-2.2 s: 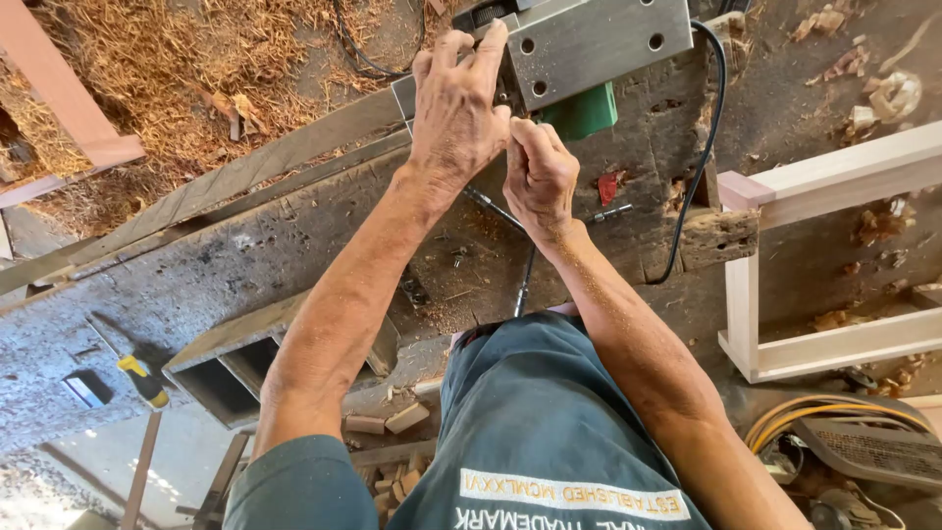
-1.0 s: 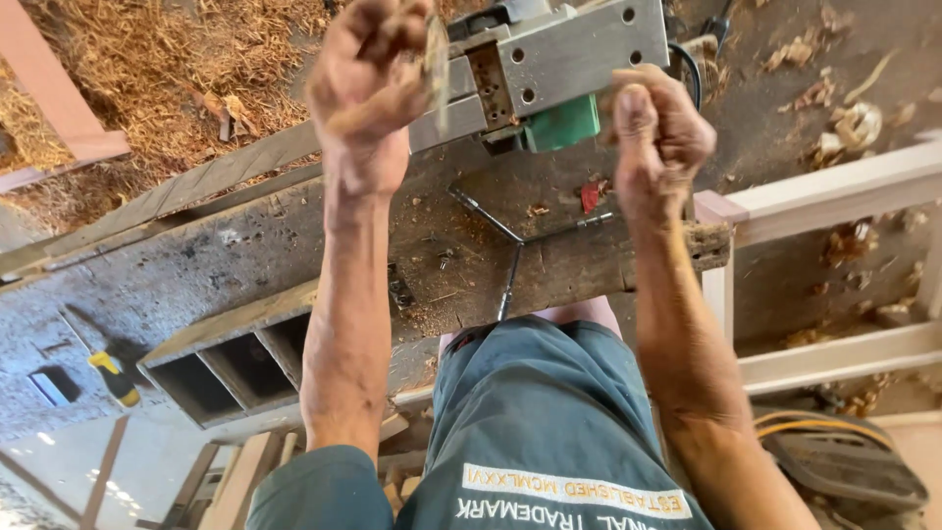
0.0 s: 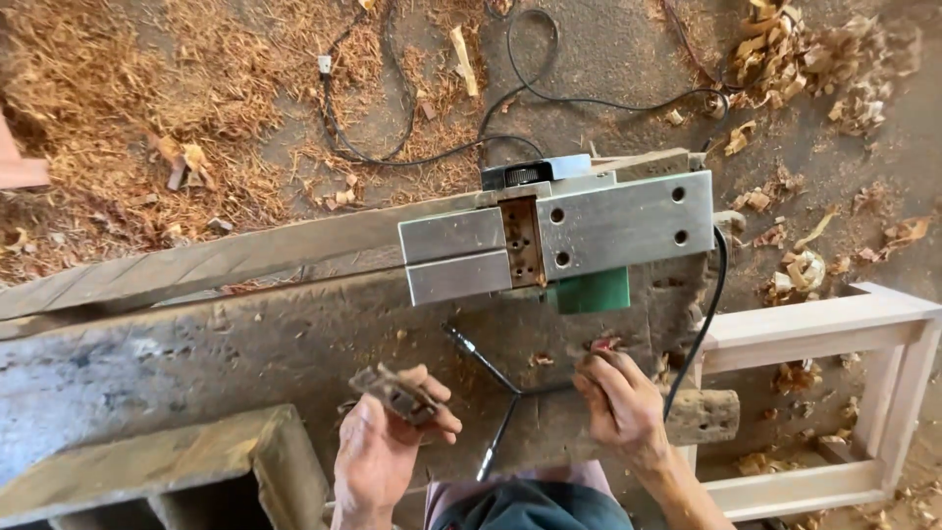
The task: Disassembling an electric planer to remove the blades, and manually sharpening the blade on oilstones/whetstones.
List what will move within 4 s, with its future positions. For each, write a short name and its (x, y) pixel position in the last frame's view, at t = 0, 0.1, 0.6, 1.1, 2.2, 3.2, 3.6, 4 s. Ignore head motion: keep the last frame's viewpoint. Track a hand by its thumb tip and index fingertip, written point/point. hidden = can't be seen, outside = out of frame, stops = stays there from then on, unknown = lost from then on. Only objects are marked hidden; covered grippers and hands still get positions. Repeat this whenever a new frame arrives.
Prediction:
metal planer blade assembly: (395, 393) (394, 396) (390, 411) outside outside outside outside outside
thin small cleaning pick: hidden hidden hidden hidden hidden (413, 447) (407, 445) (383, 500)
left hand: (363, 404)/(418, 373) (371, 403)/(412, 377) (381, 417)/(396, 381) outside/(434, 498) outside (374, 519)/(373, 500) outside outside
right hand: (580, 377)/(583, 361) (587, 371)/(590, 359) (597, 372)/(600, 357) (538, 299)/(542, 285) (535, 290)/(544, 263) (528, 452)/(527, 447) (427, 445)/(417, 431) (398, 507)/(396, 500)

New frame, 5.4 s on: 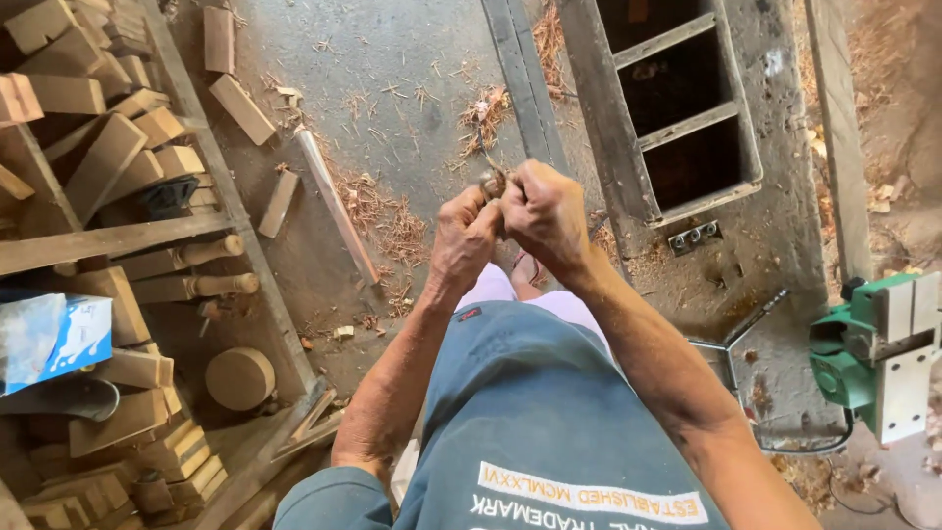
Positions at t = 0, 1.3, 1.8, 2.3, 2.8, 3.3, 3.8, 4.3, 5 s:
metal planer blade assembly: (493, 188) (337, 95) (353, 87) (366, 94) (374, 96) (389, 101) (392, 98) (406, 116) (414, 120)
left hand: (499, 201)/(507, 207) (333, 78)/(351, 99) (355, 71)/(351, 100) (357, 74)/(355, 98) (366, 70)/(383, 94) (380, 72)/(392, 99) (376, 88)/(408, 73) (396, 111)/(427, 106) (414, 108)/(436, 108)
right hand: (514, 185)/(519, 188) (368, 52)/(366, 50) (372, 117)/(349, 107) (416, 80)/(403, 76) (417, 93)/(408, 93) (438, 124)/(424, 115) (514, 66)/(507, 66) (452, 143)/(443, 130) (456, 107)/(452, 94)

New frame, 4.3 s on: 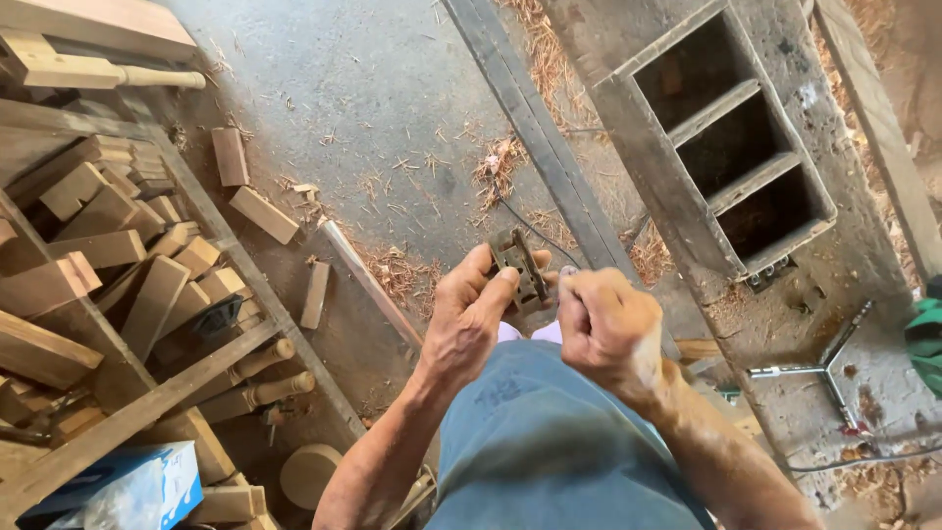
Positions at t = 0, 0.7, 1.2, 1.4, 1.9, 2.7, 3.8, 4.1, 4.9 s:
metal planer blade assembly: (520, 269) (517, 262) (519, 283) (520, 275) (517, 274) (627, 240) (666, 257) (660, 268) (629, 285)
thin small cleaning pick: hidden (545, 253) hidden hidden hidden hidden (798, 319) stops
left hand: (511, 269)/(535, 254) (518, 254)/(534, 246) (515, 274)/(533, 268) (513, 273)/(534, 269) (513, 271)/(531, 275) (625, 232)/(641, 233) (671, 271)/(669, 268) (655, 268)/(663, 264) (633, 290)/(644, 280)
right hand: (571, 286)/(566, 282) (572, 256)/(570, 249) (580, 236)/(578, 231) (583, 244)/(572, 243) (581, 255)/(586, 242) (676, 334)/(674, 318) (686, 236)/(685, 242) (677, 282)/(690, 232) (637, 281)/(629, 273)

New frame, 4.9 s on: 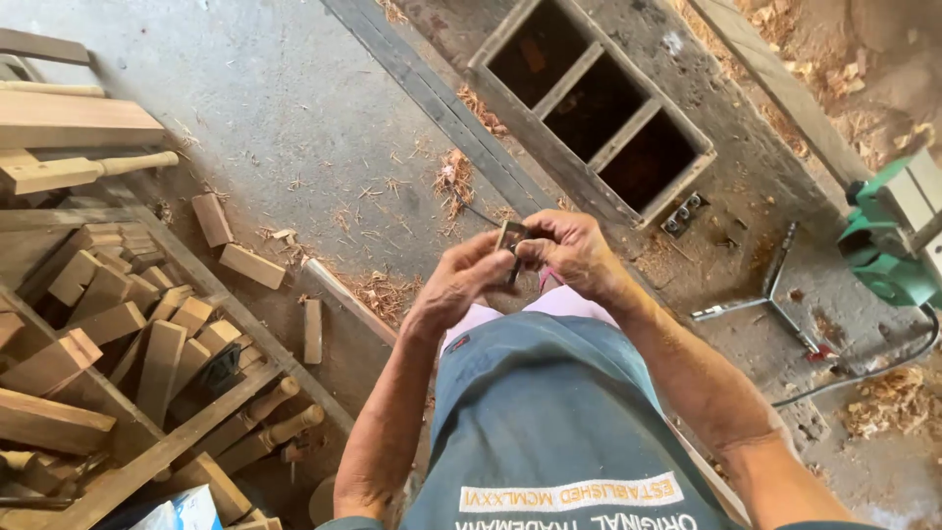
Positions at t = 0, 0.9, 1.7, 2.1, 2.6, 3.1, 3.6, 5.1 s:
metal planer blade assembly: (511, 250) (286, 29) outside outside outside outside outside outside
left hand: (504, 253)/(523, 243) (282, 26)/(295, 9) outside outside outside outside outside outside
right hand: (519, 245)/(514, 239) outside outside outside outside outside outside outside

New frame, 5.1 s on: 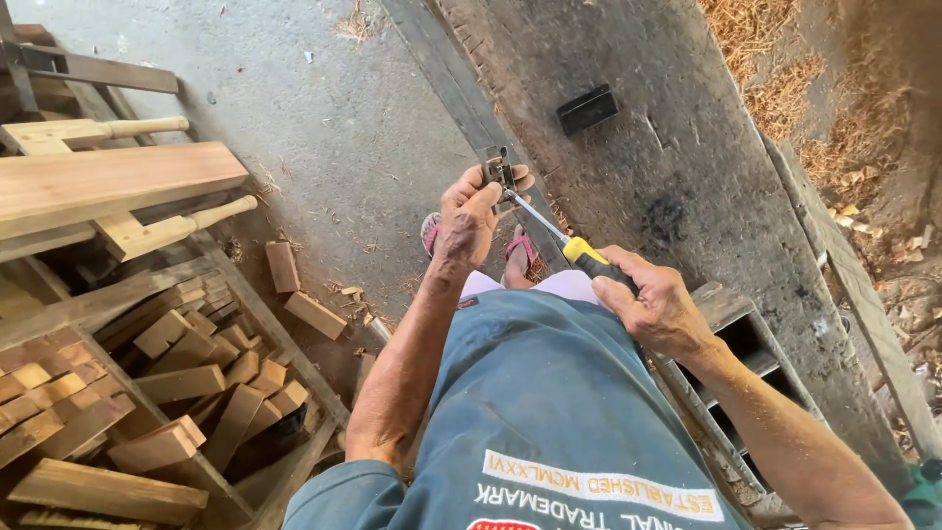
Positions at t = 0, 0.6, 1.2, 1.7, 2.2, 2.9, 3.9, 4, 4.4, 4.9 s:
metal planer blade assembly: (497, 175) (498, 180) (511, 196) (514, 218) (512, 213) (527, 201) (540, 207) (540, 206) (544, 206) (556, 214)
yellow and black screwdriver: (577, 250) (576, 255) (578, 266) (579, 264) (584, 235) (692, 212) (722, 210) (726, 211) (729, 206) (726, 215)
left hand: (494, 184)/(508, 167) (495, 188)/(509, 171) (507, 200)/(520, 187) (510, 214)/(524, 212) (509, 204)/(523, 208) (518, 192)/(535, 190) (532, 196)/(549, 194) (531, 197)/(549, 195) (535, 195)/(553, 194) (549, 210)/(561, 210)
right hand: (597, 286)/(591, 262) (596, 290)/(588, 264) (593, 297)/(574, 276) (608, 298)/(596, 253) (627, 240)/(628, 217) (677, 238)/(703, 240) (695, 215)/(727, 212) (697, 212)/(730, 210) (719, 205)/(751, 198) (569, 210)/(574, 209)

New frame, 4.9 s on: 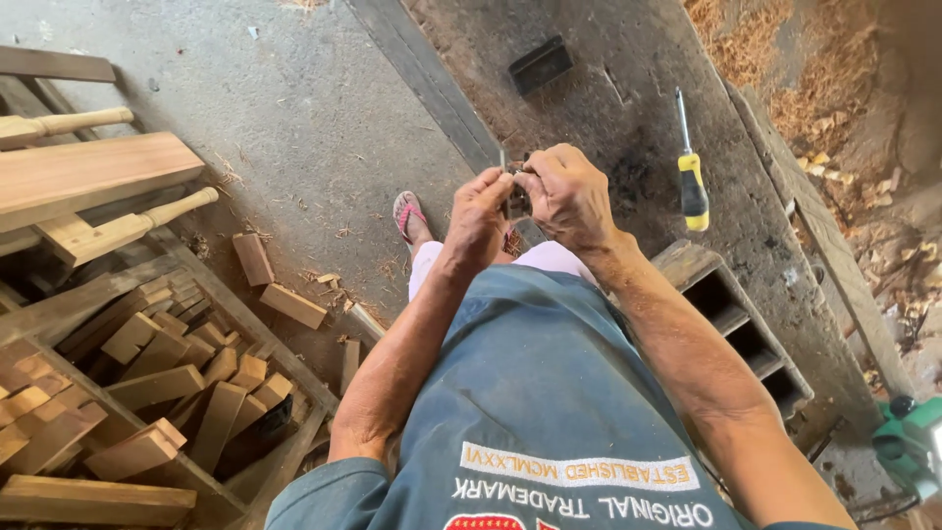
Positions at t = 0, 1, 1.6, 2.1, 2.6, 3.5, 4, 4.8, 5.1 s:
metal planer blade assembly: (514, 180) (518, 181) (518, 176) (519, 168) (514, 164) (516, 161) stops
left hand: (508, 176)/(520, 175) (511, 172)/(525, 170) (511, 166)/(523, 166) (508, 160)/(521, 159) (504, 157)/(517, 151) (507, 155)/(521, 153) stops

